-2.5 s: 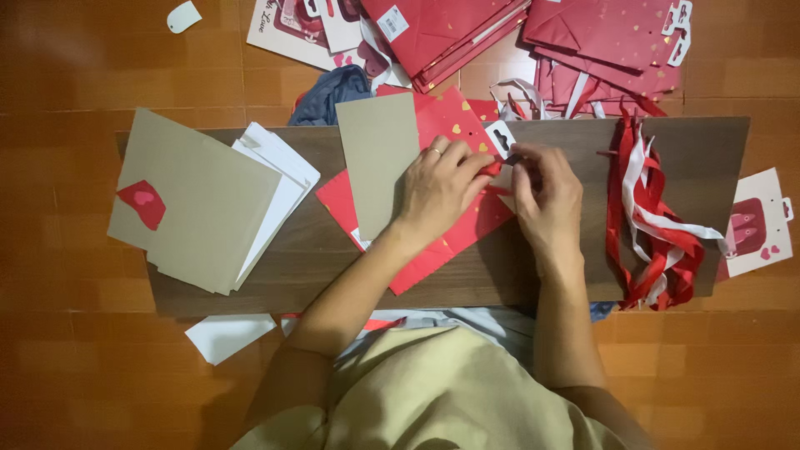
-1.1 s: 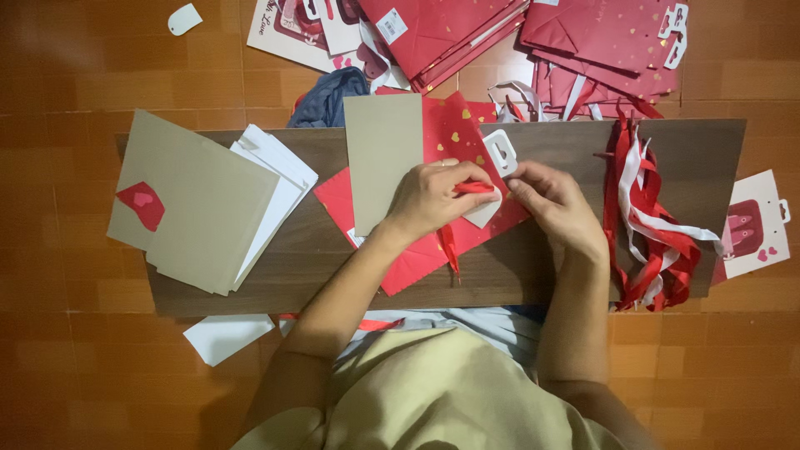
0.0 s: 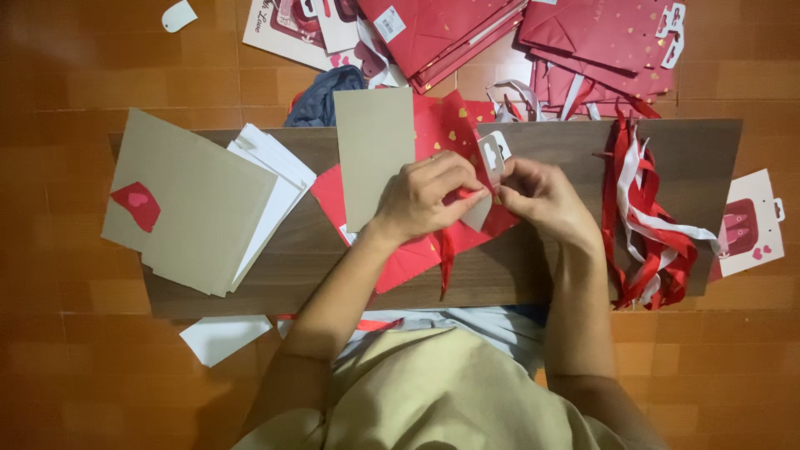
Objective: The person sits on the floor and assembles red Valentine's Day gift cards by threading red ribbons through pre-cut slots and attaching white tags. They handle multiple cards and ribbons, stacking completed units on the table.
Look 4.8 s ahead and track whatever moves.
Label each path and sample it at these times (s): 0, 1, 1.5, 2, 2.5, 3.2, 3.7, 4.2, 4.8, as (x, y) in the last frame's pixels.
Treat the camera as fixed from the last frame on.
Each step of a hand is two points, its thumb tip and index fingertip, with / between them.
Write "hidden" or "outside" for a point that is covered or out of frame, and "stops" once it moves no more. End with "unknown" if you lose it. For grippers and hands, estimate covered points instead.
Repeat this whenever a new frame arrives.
red gift bag with white hanger: (419, 190) (419, 190) (415, 188) (415, 190) (413, 192) (419, 189) (455, 174) (545, 126) (467, 166)
red satin ribbon: (446, 240) (448, 244) (446, 228) (443, 232) (441, 233) (442, 228) (443, 208) (434, 202) (369, 235)
white gift tag: (476, 211) (478, 206) (471, 206) (467, 212) (466, 211) (476, 230) stops
left hand: (482, 194)/(472, 190) (480, 190)/(473, 187) (473, 182)/(464, 182) (473, 196)/(457, 189) (469, 198)/(454, 194) (456, 182)/(439, 176) (440, 143)/(427, 138) (420, 139)/(411, 133) (387, 138)/(376, 113)
right hand: (497, 194)/(494, 186) (499, 178)/(496, 173) (492, 194)/(493, 175) (480, 192)/(481, 177) (492, 198)/(488, 184) (496, 184)/(494, 187) (532, 189)/(533, 182) (626, 195)/(631, 198) (532, 180)/(547, 177)

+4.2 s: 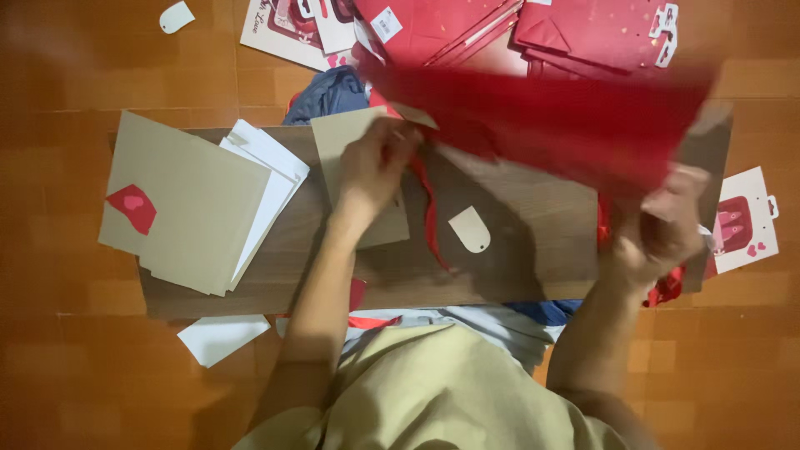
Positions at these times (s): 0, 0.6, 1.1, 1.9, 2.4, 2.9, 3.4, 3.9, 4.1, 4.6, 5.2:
red gift bag with white hanger: (538, 122) (460, 164) (513, 156) (472, 93) (591, 26) stops
tan and white cardboard insert: (358, 177) (358, 177) (358, 177) (358, 177) (358, 177) (358, 177) (358, 177) (358, 177) (358, 177) (375, 183) (374, 198)
red satin ribbon: (428, 200) (362, 233) (354, 148) (354, 148) (354, 148) (354, 148) (354, 148) (363, 154) (370, 159) (361, 170) (346, 202)
white gift tag: (470, 230) (470, 230) (470, 230) (470, 230) (470, 230) (470, 230) (470, 227) (475, 238) (474, 241) (419, 244) (371, 202)
pink heart-shaped tag: (356, 294) (356, 294) (356, 294) (356, 294) (356, 294) (356, 294) (356, 294) (356, 294) (356, 294) (382, 258) (364, 250)
left hand: (413, 137)/(404, 132) (379, 136)/(367, 112) (459, 227)/(479, 157) (397, 68)/(403, 47) (488, 21)/outside outside (383, 190)/(380, 166) (406, 244)/(398, 218) (421, 246)/(407, 204) (380, 184)/(340, 127) (342, 180)/(338, 154)
right hand: (617, 190)/(622, 193) (525, 177)/(539, 174) (610, 149)/(617, 139) (545, 135)/(556, 99) (630, 41)/(673, 21) (451, 175)/(447, 156) (467, 242)/(477, 212) (477, 258)/(487, 227) (476, 257)/(486, 227) (422, 256)/(426, 222) (408, 229)/(423, 210)

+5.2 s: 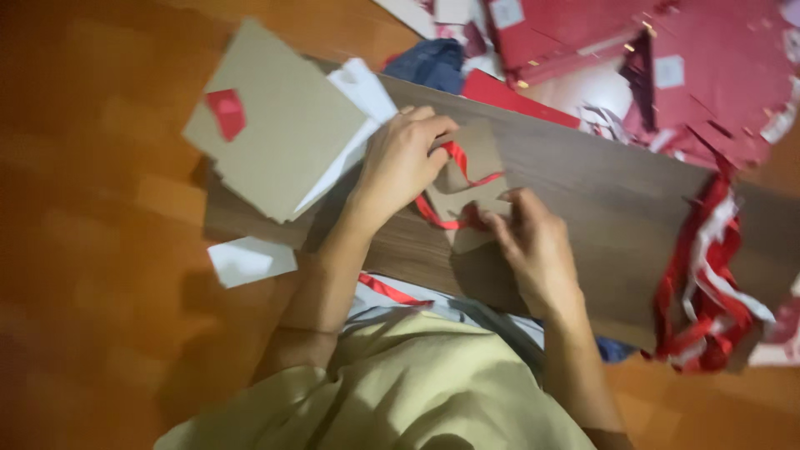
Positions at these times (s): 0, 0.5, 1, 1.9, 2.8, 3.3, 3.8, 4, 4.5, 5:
tan and white cardboard insert: (462, 181) (346, 129) (267, 130) (331, 144) (303, 145) stops
red satin ribbon: (440, 175) (289, 170) (208, 174) (254, 215) (650, 236) (789, 292) (777, 268) hidden hidden hidden
white gift tag: (453, 183) (431, 136) (364, 128) (441, 129) (440, 153) stops
pink heart-shaped tag: (475, 217) (418, 167) (355, 160) (435, 157) (421, 166) stops
red Valentine's gift bag: (562, 25) (562, 25) (562, 25) (562, 25) (562, 25) (562, 25) (562, 25) (562, 25) outside outside
stack of red gift bags: (575, 58) (575, 58) (575, 58) (575, 58) (575, 58) (575, 58) (575, 58) (575, 58) (559, 51) (580, 15)
left hand: (442, 154)/(449, 128) (280, 134)/(276, 127) (153, 167)/(149, 160) (256, 195)/(279, 179) (623, 231)/(646, 220) (745, 247)/(788, 230) (626, 141)/(658, 115) (581, 79)/(588, 56) (545, 3)/outside outside
right hand: (487, 220)/(506, 207) (416, 152)/(431, 93) (340, 133)/(335, 91) (415, 142)/(404, 91) (638, 263)/(633, 260) (758, 345)/(776, 337) (658, 167)/(667, 137) (618, 52)/(628, 23) outside/(585, 7) outside/(592, 20)

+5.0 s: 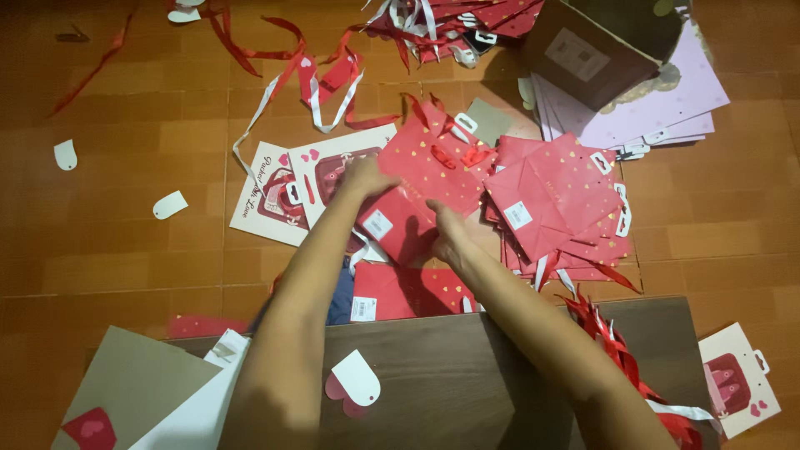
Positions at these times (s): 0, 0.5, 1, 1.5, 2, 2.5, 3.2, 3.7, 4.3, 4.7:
red Valentine's gift bag: (425, 183) (410, 179) (362, 334) outside outside outside outside outside (363, 449) (364, 447)
stack of red gift bags: (428, 206) (410, 204) (370, 360) outside outside stops
red satin ribbon: (460, 157) (445, 144) (438, 268) (436, 444) (449, 442) (434, 441) (412, 440) outside (394, 388) (401, 435)
left hand: (398, 184)/(373, 160) (391, 166)/(378, 154) (309, 360)/(317, 315) outside/(307, 421) (408, 447)/(419, 435) outside/(406, 444) (393, 445)/(392, 440) outside (441, 446)/(431, 443) outside/(425, 443)
right hand: (429, 195)/(437, 213) (433, 186)/(430, 192) (484, 303)/(489, 295) outside/(467, 404) (521, 447)/(530, 445) (432, 424)/(420, 417) outside/(414, 442) (431, 448)/(429, 440) (472, 389)/(456, 379) (463, 416)/(451, 396)

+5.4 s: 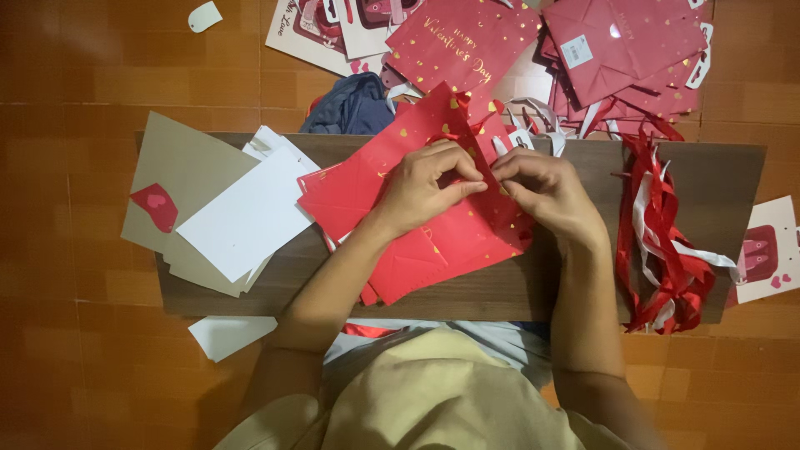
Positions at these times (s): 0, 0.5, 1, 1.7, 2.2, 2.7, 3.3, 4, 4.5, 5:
red Valentine's gift bag: (412, 198) (414, 198) (413, 199) (417, 200) (418, 202) (416, 199) (413, 198) (415, 199) (417, 199) (436, 207)
red satin ribbon: (448, 179) (449, 181) (453, 183) (447, 202) (446, 208) (438, 207) (430, 223) (430, 226) (431, 227) (421, 251)
left hand: (481, 188)/(470, 181) (471, 190)/(465, 185) (472, 189)/(472, 181) (464, 145)/(451, 133) (452, 142)/(442, 141) (452, 141)/(439, 126) (453, 142)/(449, 133) (453, 142)/(450, 133) (445, 135)/(440, 131) (428, 149)/(423, 142)
right hand: (505, 189)/(494, 180) (501, 186)/(493, 178) (497, 184)/(496, 176) (506, 156)/(495, 160) (487, 132)/(474, 111) (473, 144)/(468, 129) (478, 138)/(480, 133) (474, 140)/(472, 133) (476, 132)/(471, 137) (500, 153)/(495, 152)

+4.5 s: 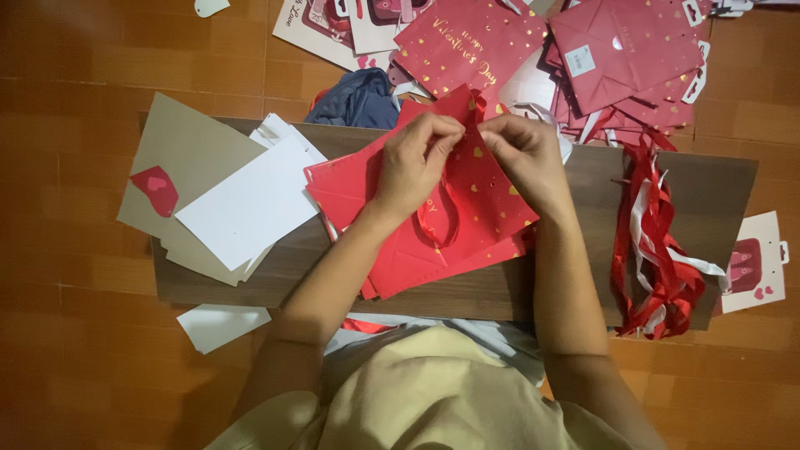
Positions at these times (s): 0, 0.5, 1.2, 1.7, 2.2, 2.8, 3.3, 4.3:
red Valentine's gift bag: (422, 196) (445, 205) (427, 155) (414, 163) stops
red satin ribbon: (439, 225) (434, 248) (440, 260) (446, 273) stops
red satin ribbon: hidden hidden (536, 158) (513, 163) (489, 160) (492, 181) (485, 181) (475, 144)
left hand: (456, 134)/(452, 129) (444, 146)/(439, 139) (506, 263)/(522, 255) (504, 172)/(493, 134) (493, 164)/(490, 137) (478, 206)/(473, 188) (474, 163)/(475, 152) (496, 226)/(500, 178)
right hand: (485, 133)/(479, 138) (511, 155)/(504, 153) (528, 194)/(531, 199) (537, 171)/(526, 169) (488, 193)/(502, 139) (487, 208)/(496, 138) (487, 206)/(493, 139) (517, 172)/(524, 124)

